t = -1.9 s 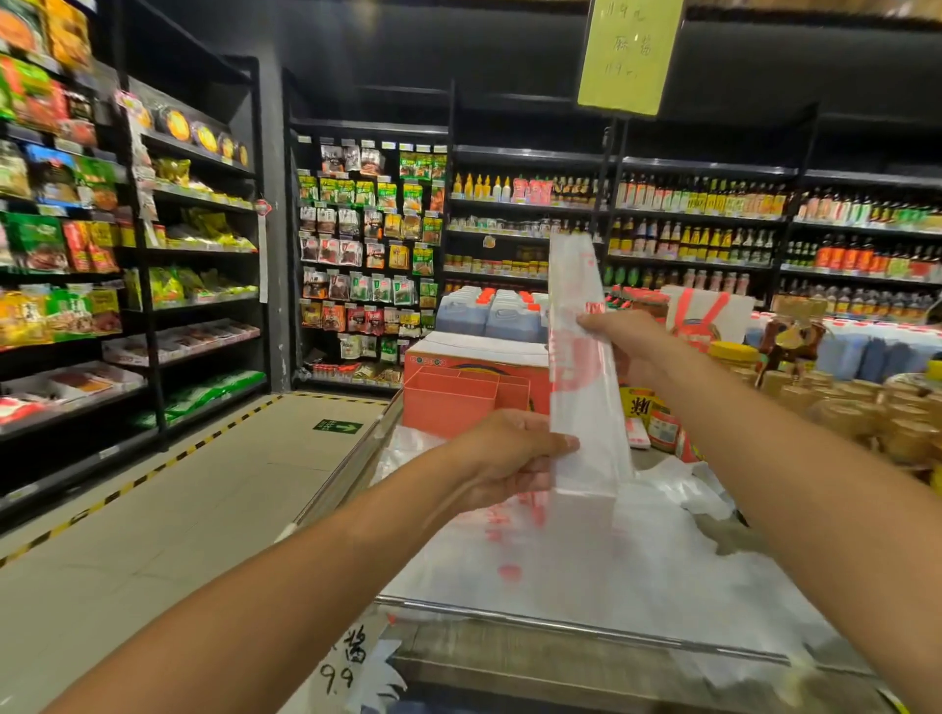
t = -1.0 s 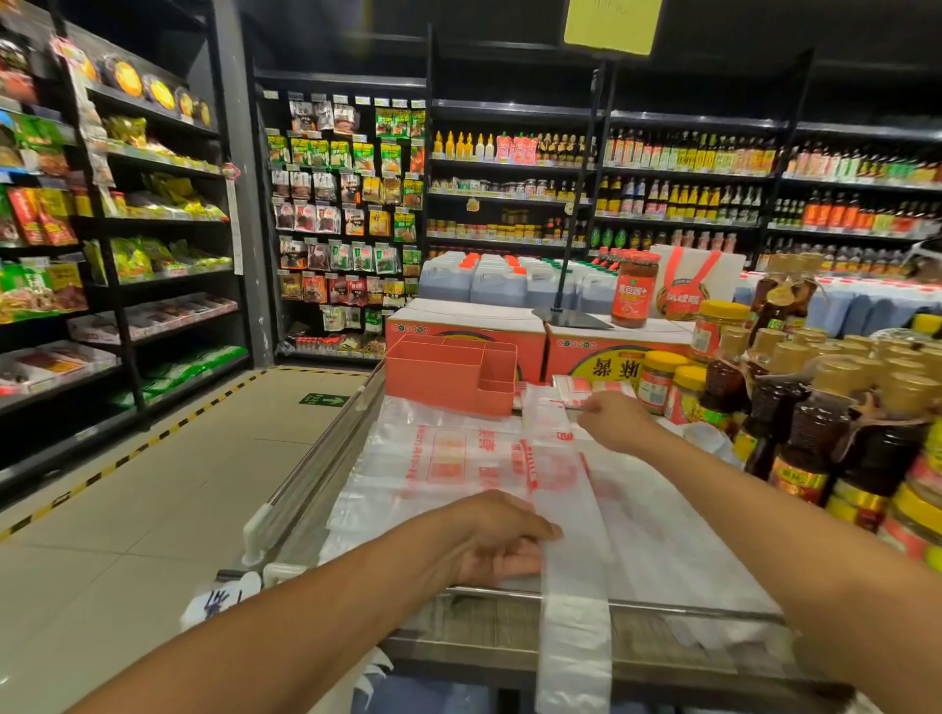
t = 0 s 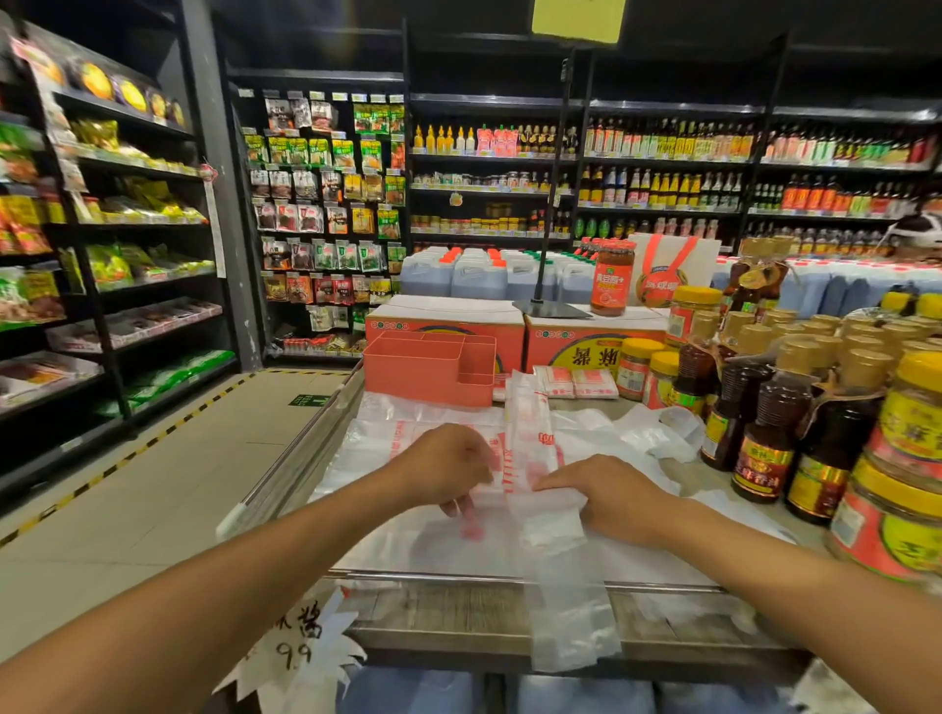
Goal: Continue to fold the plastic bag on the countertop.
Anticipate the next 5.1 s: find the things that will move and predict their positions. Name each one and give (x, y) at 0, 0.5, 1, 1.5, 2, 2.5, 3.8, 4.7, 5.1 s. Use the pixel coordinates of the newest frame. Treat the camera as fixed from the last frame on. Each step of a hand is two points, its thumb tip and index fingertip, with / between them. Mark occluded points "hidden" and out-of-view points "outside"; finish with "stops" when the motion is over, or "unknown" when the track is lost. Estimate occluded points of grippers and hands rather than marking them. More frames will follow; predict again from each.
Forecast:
white plastic bag with red print: (537, 493) (539, 483) (516, 456) (523, 445) stops
left hand: (480, 467)/(490, 471) (509, 505)/(510, 504) (510, 504)/(514, 480) (507, 490)/(490, 508) (501, 471)/(502, 479) (521, 519)/(529, 480) (529, 528)/(531, 481) stops
right hand: (557, 507)/(532, 503) (554, 499)/(528, 492) (525, 432)/(547, 457) (526, 399)/(535, 420) (540, 421)/(541, 439) (539, 418)/(541, 438) (542, 492)/(542, 470) (517, 433)/(536, 423) (523, 430)/(539, 406)

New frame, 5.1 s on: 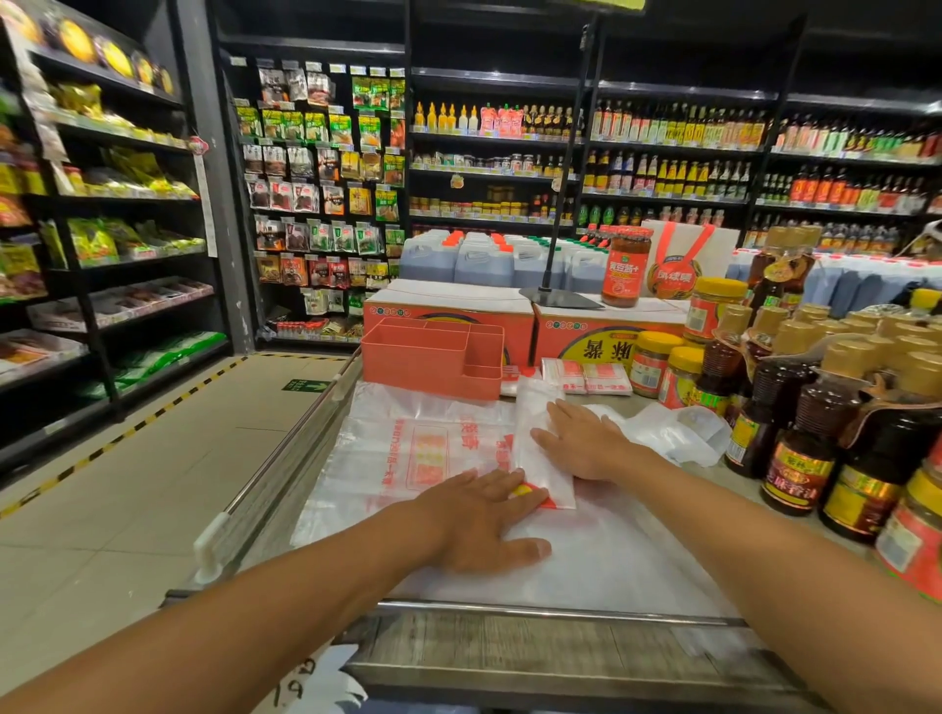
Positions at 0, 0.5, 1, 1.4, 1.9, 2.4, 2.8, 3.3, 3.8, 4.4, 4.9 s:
white plastic bag with red print: (539, 446) (544, 440) (548, 449) (546, 447) (548, 452) (550, 450) (547, 450) (550, 453) (551, 465) (555, 469) (542, 464)
left hand: (544, 542)/(545, 483) (546, 529)/(534, 476) (533, 493)/(542, 484) (541, 499)/(545, 463) (526, 458)/(527, 468) (514, 465)/(527, 440) (518, 469)/(518, 407) (524, 470)/(536, 446) (540, 484)/(537, 458) (552, 499)/(553, 458) (540, 480)/(548, 454)
right hand: (535, 429)/(551, 402) (553, 491)/(549, 449) (562, 488)/(557, 452) (558, 494)/(555, 459) (570, 479)/(561, 471) (574, 459)/(574, 451) (571, 453)/(579, 456) (564, 458)/(566, 418) (568, 463)/(552, 453) (559, 486)/(553, 452) (557, 466)/(553, 469)

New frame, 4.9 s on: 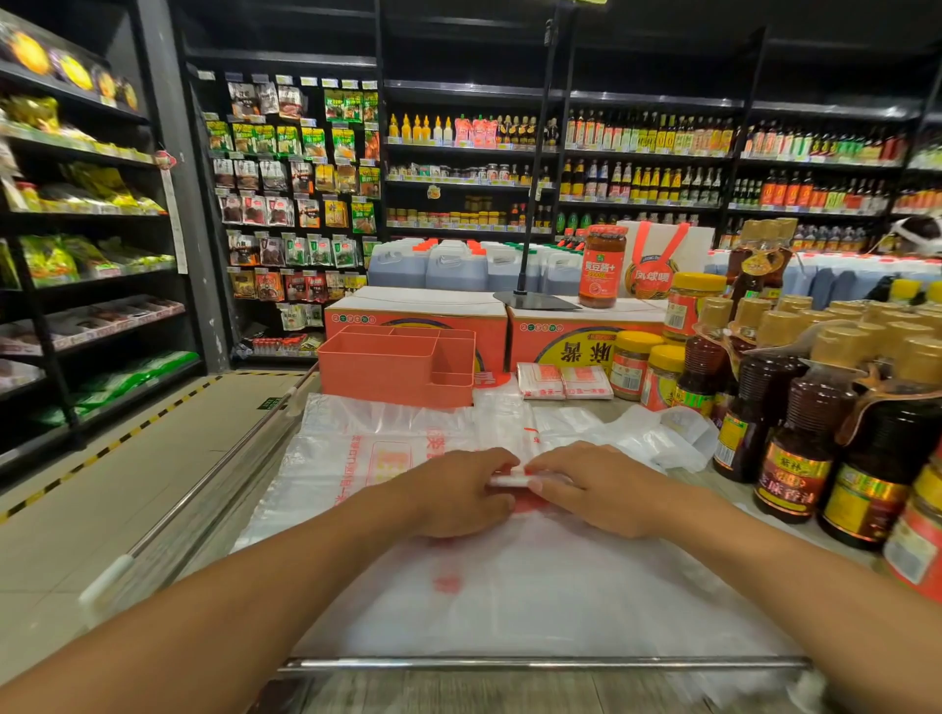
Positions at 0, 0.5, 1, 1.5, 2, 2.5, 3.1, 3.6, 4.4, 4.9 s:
white plastic bag with red print: (514, 478) (521, 465) (518, 469) (521, 464) (521, 470) (523, 473) (520, 472) (517, 477) (518, 457) (520, 460)
left hand: (512, 496)/(522, 466) (499, 463)/(505, 439) (497, 469)/(498, 438) (490, 453)/(505, 424) (490, 463)/(494, 438) (490, 468)/(492, 443) (494, 461)/(503, 432) (508, 491)/(511, 458) (506, 457)/(483, 463) (499, 452)/(487, 453)
right hand: (530, 479)/(527, 483) (548, 474)/(533, 469) (542, 460)/(543, 446) (547, 459)/(542, 447) (547, 458)/(538, 436) (552, 465)/(537, 447) (549, 469)/(529, 441) (517, 494)/(522, 447) (531, 465)/(532, 467) (533, 468)/(524, 467)

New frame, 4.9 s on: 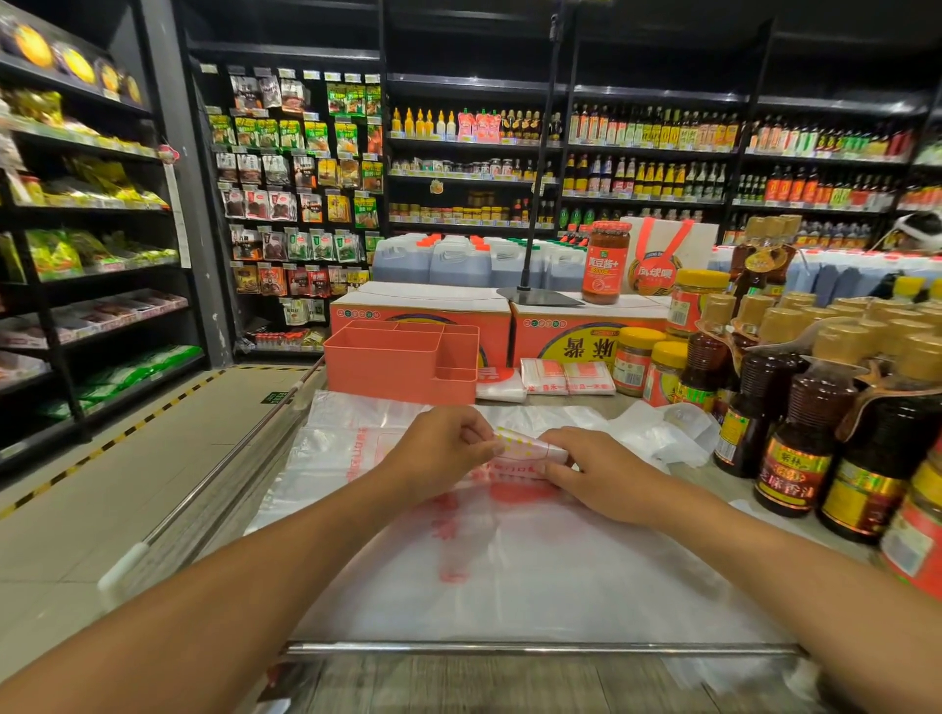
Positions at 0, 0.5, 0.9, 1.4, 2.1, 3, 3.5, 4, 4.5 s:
white plastic bag with red print: (524, 453) (521, 462) (519, 473) (527, 483) (522, 487) (521, 486) (529, 472) (534, 411) (508, 435)
left hand: (504, 446)/(491, 447) (499, 436)/(488, 448) (498, 448)/(501, 428) (526, 501)/(522, 452) (527, 506)/(521, 455) (527, 506)/(522, 457) (511, 474)/(522, 470) (507, 407)/(485, 440) (492, 432)/(495, 442)
right hand: (537, 461)/(528, 460) (544, 443)/(540, 455) (538, 454)/(530, 443) (532, 462)/(523, 463) (526, 481)/(525, 445) (524, 481)/(523, 447) (530, 479)/(514, 458) (562, 428)/(556, 423) (540, 447)/(527, 425)

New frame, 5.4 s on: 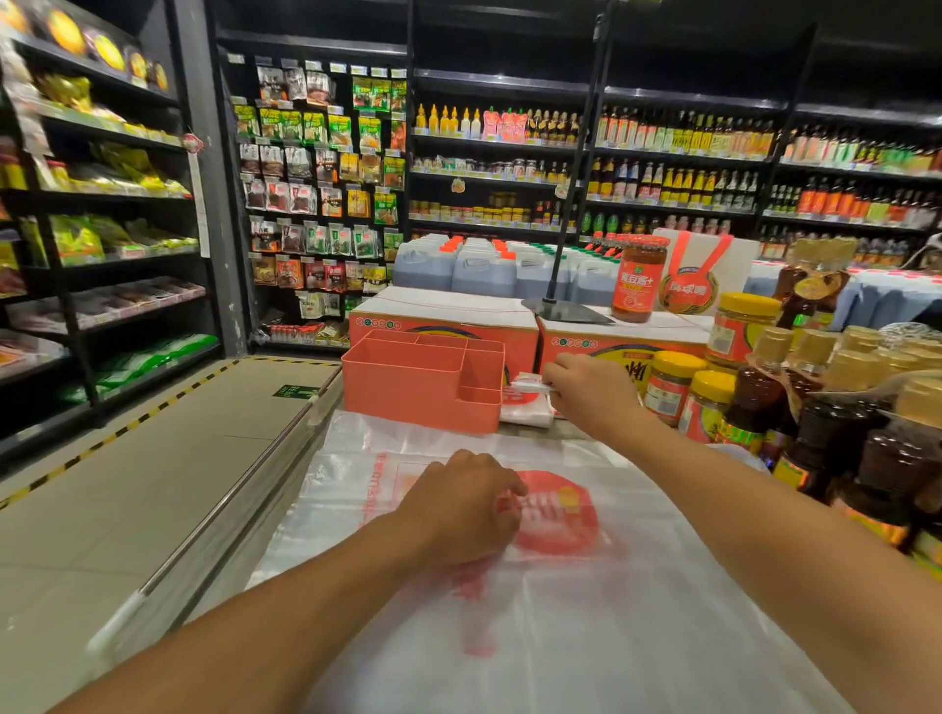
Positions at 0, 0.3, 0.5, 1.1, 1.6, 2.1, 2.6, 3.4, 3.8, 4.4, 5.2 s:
white plastic bag with red print: (531, 384) (522, 387) (520, 400) (521, 392) (522, 390) (532, 398) stops
white plastic bag with red print: (545, 567) (545, 567) (545, 567) (545, 567) (545, 567) (545, 567) (545, 567) (540, 566) (533, 546) (521, 527) (537, 544)
left hand: (515, 507)/(527, 486) (511, 502)/(527, 489) (514, 505)/(526, 489) (514, 510)/(527, 495) (514, 510)/(525, 493) (515, 516)/(523, 502) (452, 615)/(469, 595) (409, 553)/(375, 593) (353, 513)/(369, 528) (299, 514)/(325, 465) (462, 586)/(478, 537)
right hand: (570, 396)/(564, 394) (559, 403)/(554, 397) (545, 404)/(538, 399) (538, 398)/(542, 408) (529, 404)/(528, 394) (561, 493)/(552, 470) (651, 711)/(609, 602) (671, 566)/(663, 588) (717, 564)/(708, 583) (724, 546)/(695, 516) (689, 559)/(667, 513)

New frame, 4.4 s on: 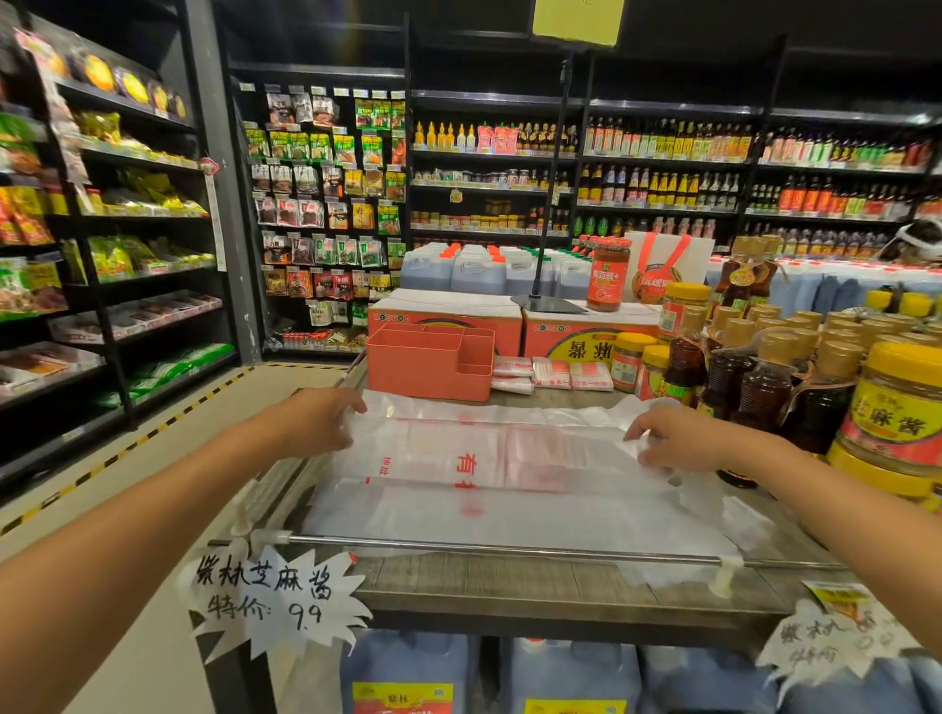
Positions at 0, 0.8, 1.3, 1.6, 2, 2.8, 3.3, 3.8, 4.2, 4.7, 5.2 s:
white plastic bag with red print: (503, 453) (516, 466) (503, 466) (505, 474) (517, 479) (516, 478) (506, 465) (501, 463) (500, 449) (489, 453) (482, 455)
left hand: (347, 441)/(362, 410) (460, 479)/(471, 455) (474, 499)/(480, 464) (475, 499)/(480, 466) (474, 501)/(480, 467) (476, 499)/(480, 467) (467, 485)/(471, 443) (429, 443)/(450, 429) (436, 437)/(454, 400) (452, 460)/(455, 427) (441, 461)/(433, 434)
right hand: (642, 455)/(626, 439) (621, 468)/(609, 440) (483, 511)/(488, 474) (518, 510)/(522, 473) (591, 494)/(612, 464) (597, 485)/(629, 438) (546, 485)/(535, 465) (554, 447)/(552, 455) (543, 434)/(532, 417) (515, 450)/(509, 428) (494, 469)/(501, 436)

